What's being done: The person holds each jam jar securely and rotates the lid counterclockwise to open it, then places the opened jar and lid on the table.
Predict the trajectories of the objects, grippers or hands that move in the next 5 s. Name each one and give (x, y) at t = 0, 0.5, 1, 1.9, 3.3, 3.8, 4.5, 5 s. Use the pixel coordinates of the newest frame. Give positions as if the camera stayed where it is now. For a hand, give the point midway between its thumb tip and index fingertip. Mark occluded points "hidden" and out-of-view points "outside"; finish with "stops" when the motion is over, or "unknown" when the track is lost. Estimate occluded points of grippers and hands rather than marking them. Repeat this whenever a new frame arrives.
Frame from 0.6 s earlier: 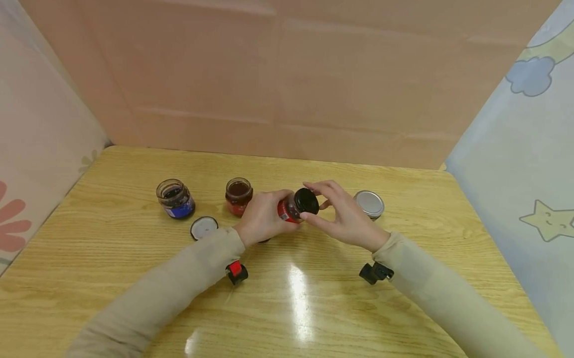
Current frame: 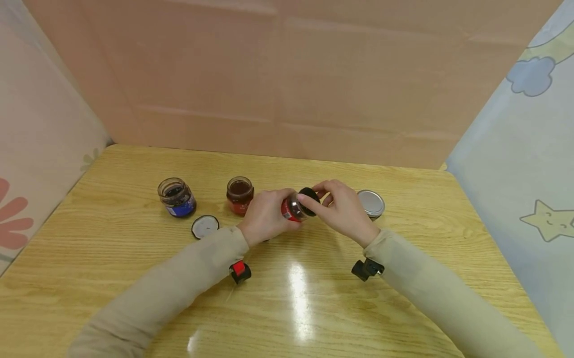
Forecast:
small red-label jam jar: (292, 207) (293, 209) (293, 207) (295, 202) (295, 198) stops
small black jar lid: (309, 201) (309, 201) (309, 199) (320, 194) (325, 204) (322, 210) (317, 219) (316, 222)
left hand: (304, 213) (304, 216) (305, 214) (304, 208) (303, 204) stops
right hand: (309, 197) (308, 200) (308, 199) (322, 193) (328, 205) (327, 212) (321, 221) (321, 223)

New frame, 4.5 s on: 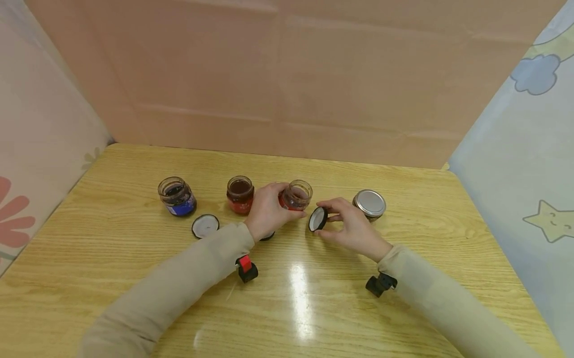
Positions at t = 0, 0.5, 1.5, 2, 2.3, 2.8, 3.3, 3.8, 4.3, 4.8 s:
small black jar lid: (317, 219) (317, 222) (315, 226) (311, 228) stops
left hand: (305, 203) (303, 200) (308, 200) (307, 200) (307, 201) (307, 200) (307, 200) (306, 200) (305, 191) unknown
right hand: (322, 221) (321, 223) (320, 228) (319, 231) (317, 232) (316, 234) (316, 234) (315, 234) (320, 229) (324, 225)

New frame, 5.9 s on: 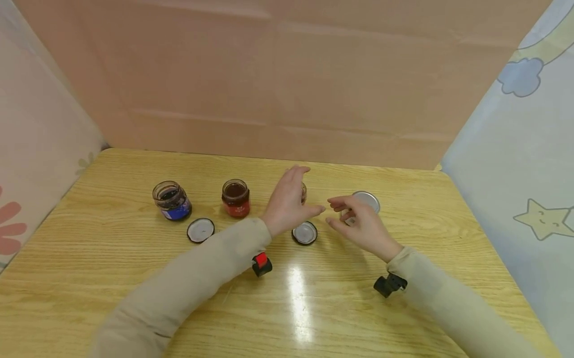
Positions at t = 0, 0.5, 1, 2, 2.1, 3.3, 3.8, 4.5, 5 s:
white-label dark jam jar: (363, 207) (363, 207) (363, 207) (361, 209) (360, 208) (362, 209) (358, 208) (353, 207) (351, 208)
left hand: (321, 188) (337, 191) (349, 203) (363, 208) (364, 209) (371, 210) (365, 209) (360, 212) (359, 212)
right hand: (334, 212) (349, 207) (366, 207) (385, 206) (385, 206) (384, 206) (378, 204) (363, 207) (360, 207)

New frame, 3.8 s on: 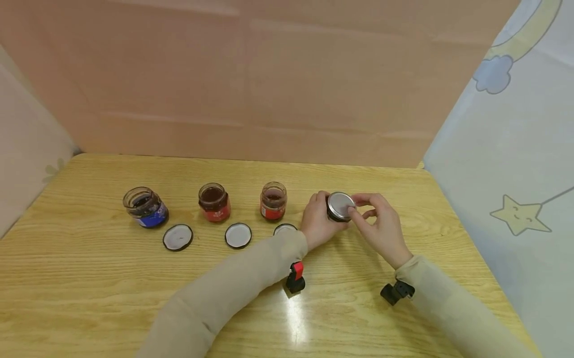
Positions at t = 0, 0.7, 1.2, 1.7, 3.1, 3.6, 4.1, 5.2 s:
white-label dark jam jar: (337, 210) (332, 208) (329, 210) (326, 211) (320, 213) stops
left hand: (346, 210) (341, 213) (340, 213) (339, 219) (339, 218) (340, 219) (339, 217) (337, 221)
right hand: (358, 205) (343, 208) (340, 208) (340, 210) (338, 211) (339, 207) (335, 212) (334, 212)

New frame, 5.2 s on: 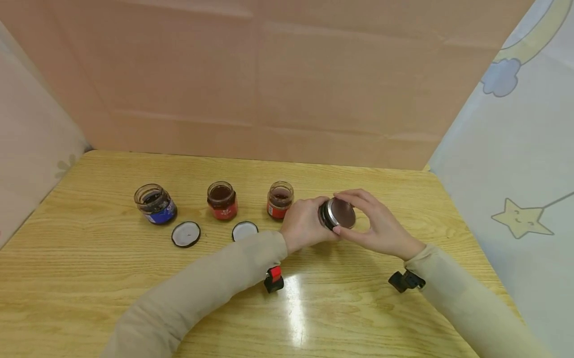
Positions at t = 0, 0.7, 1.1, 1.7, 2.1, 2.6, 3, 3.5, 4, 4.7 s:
silver jar lid: (341, 213) (341, 211) (341, 211) (342, 209) (345, 207) (356, 203) (360, 209) (362, 214) (362, 220) (359, 223)
left hand: (343, 221) (342, 221) (342, 223) (342, 219) (342, 215) (339, 212) (338, 208) stops
right hand: (341, 212) (342, 209) (340, 210) (342, 209) (348, 205) (359, 203) (365, 209) (367, 213) (367, 220) (365, 224)

